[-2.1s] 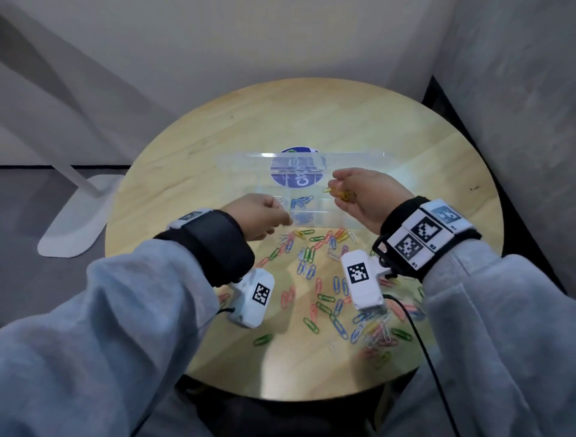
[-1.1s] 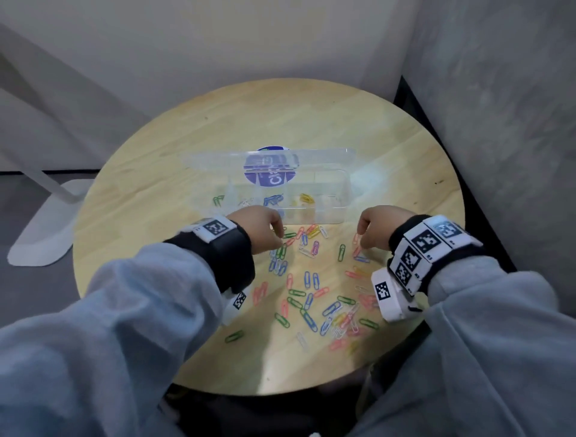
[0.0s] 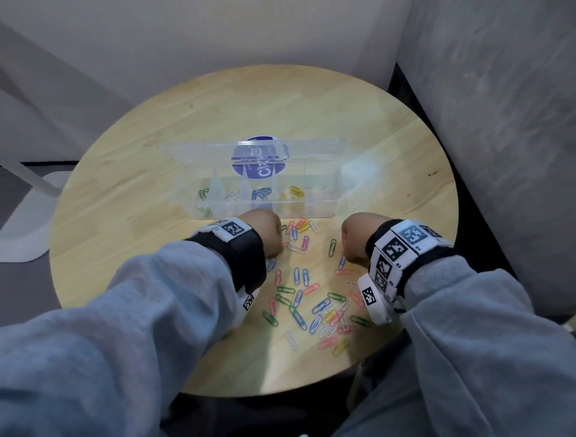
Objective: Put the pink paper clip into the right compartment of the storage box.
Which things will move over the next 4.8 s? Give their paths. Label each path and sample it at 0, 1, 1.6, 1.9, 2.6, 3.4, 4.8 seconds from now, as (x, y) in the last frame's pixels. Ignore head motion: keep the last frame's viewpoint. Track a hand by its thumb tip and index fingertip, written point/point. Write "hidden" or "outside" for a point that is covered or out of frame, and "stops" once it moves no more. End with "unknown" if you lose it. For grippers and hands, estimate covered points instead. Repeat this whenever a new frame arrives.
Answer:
left hand: (277, 244)/(276, 245) (284, 229)/(292, 223) (286, 238)/(286, 236) (281, 249)/(275, 247) (272, 270)/(280, 262) (273, 274)/(269, 276) (253, 266)/(249, 266)
right hand: (352, 252)/(353, 255) (359, 252)/(352, 255) (339, 264)/(338, 261) (340, 261)/(351, 264) (330, 253)/(338, 250) (313, 279)/(325, 269) (327, 242)/(329, 238)

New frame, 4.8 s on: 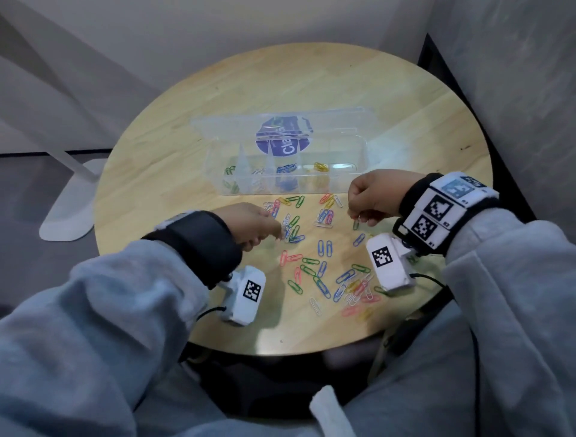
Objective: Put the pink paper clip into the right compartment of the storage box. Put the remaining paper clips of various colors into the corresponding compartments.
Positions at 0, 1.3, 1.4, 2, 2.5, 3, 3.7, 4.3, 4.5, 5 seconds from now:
bunch of pink paper clips: hidden hidden hidden hidden (353, 214) (368, 169) (343, 169) stops
small bunch of pink paper clips: hidden hidden hidden hidden hidden hidden hidden hidden (328, 159) (346, 167)
left hand: (279, 237)/(275, 237) (282, 257)/(278, 256) (282, 257)/(278, 256) (278, 227)/(276, 218) (304, 259)/(286, 246) (298, 263)/(292, 255) (292, 262)/(294, 259) (310, 191)/(302, 195) (334, 148)/(325, 151) (352, 138)/(363, 132)
right hand: (352, 214)/(355, 209) (340, 213)/(328, 208) (332, 215)/(324, 207) (342, 216)/(347, 216) (343, 203)/(334, 208) (363, 164)/(355, 167) (351, 148)/(333, 137) (370, 224)/(360, 224) (364, 239)/(350, 235) (368, 241)/(368, 235)

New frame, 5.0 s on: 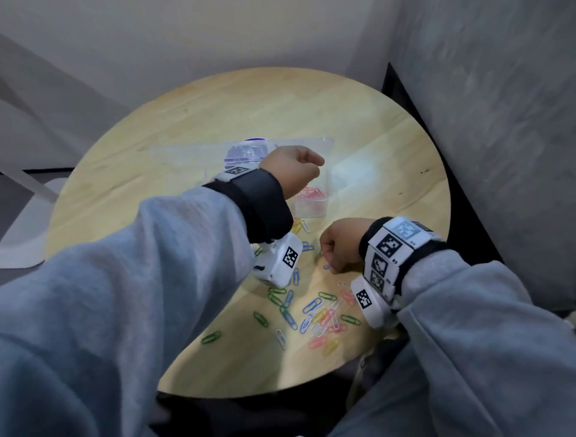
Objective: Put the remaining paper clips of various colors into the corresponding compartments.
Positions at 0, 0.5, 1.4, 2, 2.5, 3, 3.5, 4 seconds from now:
bunch of blue paper clips: hidden hidden hidden (226, 238) (237, 240) (249, 242) (262, 245) hidden
bunch of blue paper clips: hidden hidden hidden hidden hidden (315, 242) (356, 208) hidden
left hand: (314, 166)/(325, 159) (306, 245)/(304, 234) (281, 230)/(280, 234) (233, 232)/(243, 231) (271, 265)/(268, 257) (274, 263)/(268, 259) (272, 241)/(263, 229) (288, 322)/(296, 315)
right hand: (334, 267)/(333, 262) (355, 214)/(341, 219) (338, 224)/(333, 231) (313, 267)/(283, 275) (301, 276)/(299, 273) (314, 246)/(321, 240) (344, 204)/(334, 209) (329, 233)/(343, 230)

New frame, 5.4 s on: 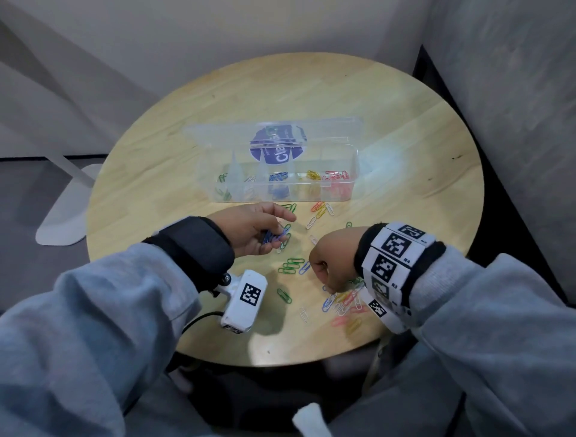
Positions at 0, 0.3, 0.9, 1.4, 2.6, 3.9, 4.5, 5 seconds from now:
bunch of blue paper clips: (270, 238) (272, 242) hidden hidden hidden hidden hidden (277, 174)
bunch of blue paper clips: hidden hidden (398, 214) (413, 237) hidden (365, 208) (292, 169) (279, 181)
left hand: (277, 231)/(291, 220) (280, 231)/(293, 236) (307, 269)/(302, 263) (310, 275)/(308, 274) (316, 298)/(315, 294) (324, 276)/(315, 274) (258, 174)/(248, 176) (282, 152)/(283, 143)
right hand: (329, 283)/(326, 279) (338, 279)/(335, 280) (386, 210)/(390, 214) (410, 233)/(394, 240) (382, 261)/(390, 261) (361, 204)/(347, 203) (286, 154)/(274, 157) (320, 169)/(301, 163)

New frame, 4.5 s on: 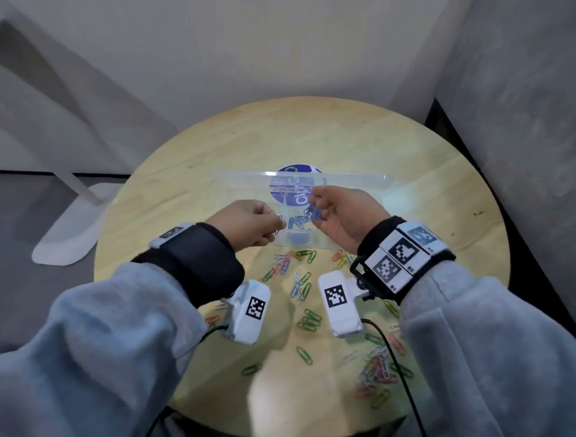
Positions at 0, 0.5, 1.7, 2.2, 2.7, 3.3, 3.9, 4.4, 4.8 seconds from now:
bunch of blue paper clips: (312, 214) (299, 225) stops
left hand: (283, 222)/(274, 225) (309, 201)/(312, 194) (311, 324)/(313, 313) (305, 327)/(312, 323) (306, 314)/(304, 307) (301, 318)/(306, 323) (302, 306)/(310, 314) (300, 362)/(305, 356) (286, 321)/(283, 323)
right hand: (313, 204)/(301, 206) (348, 223)/(331, 217) (382, 298)/(366, 289) (391, 308)/(387, 309) (396, 325)/(396, 332) (380, 337)/(380, 338) (408, 350)/(409, 351) (409, 357)/(408, 358) (389, 319)/(390, 321)

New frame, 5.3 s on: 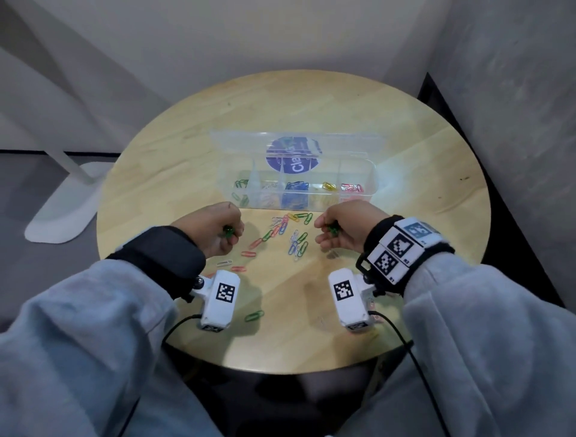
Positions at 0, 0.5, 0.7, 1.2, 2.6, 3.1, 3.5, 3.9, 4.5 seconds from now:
bunch of green paper clips: (229, 232) hidden hidden hidden hidden (212, 225) (165, 214) (176, 220) hidden
bunch of green paper clips: (333, 229) hidden hidden hidden hidden (344, 237) (331, 240) hidden hidden
left hand: (234, 226)/(233, 220) (268, 234)/(263, 231) (270, 238)/(265, 238) (266, 245)/(266, 244) (258, 310)/(248, 301) (223, 220)/(220, 221) (173, 206)/(164, 203) (196, 210)/(180, 205) (214, 291)/(193, 286)
right hand: (327, 224)/(319, 228) (316, 248)/(302, 238) (310, 247)/(304, 242) (314, 254)/(316, 254) (319, 228)/(317, 232) (332, 236)/(326, 225) (323, 232)/(312, 225) (308, 217)/(300, 222) (314, 220)/(307, 220)

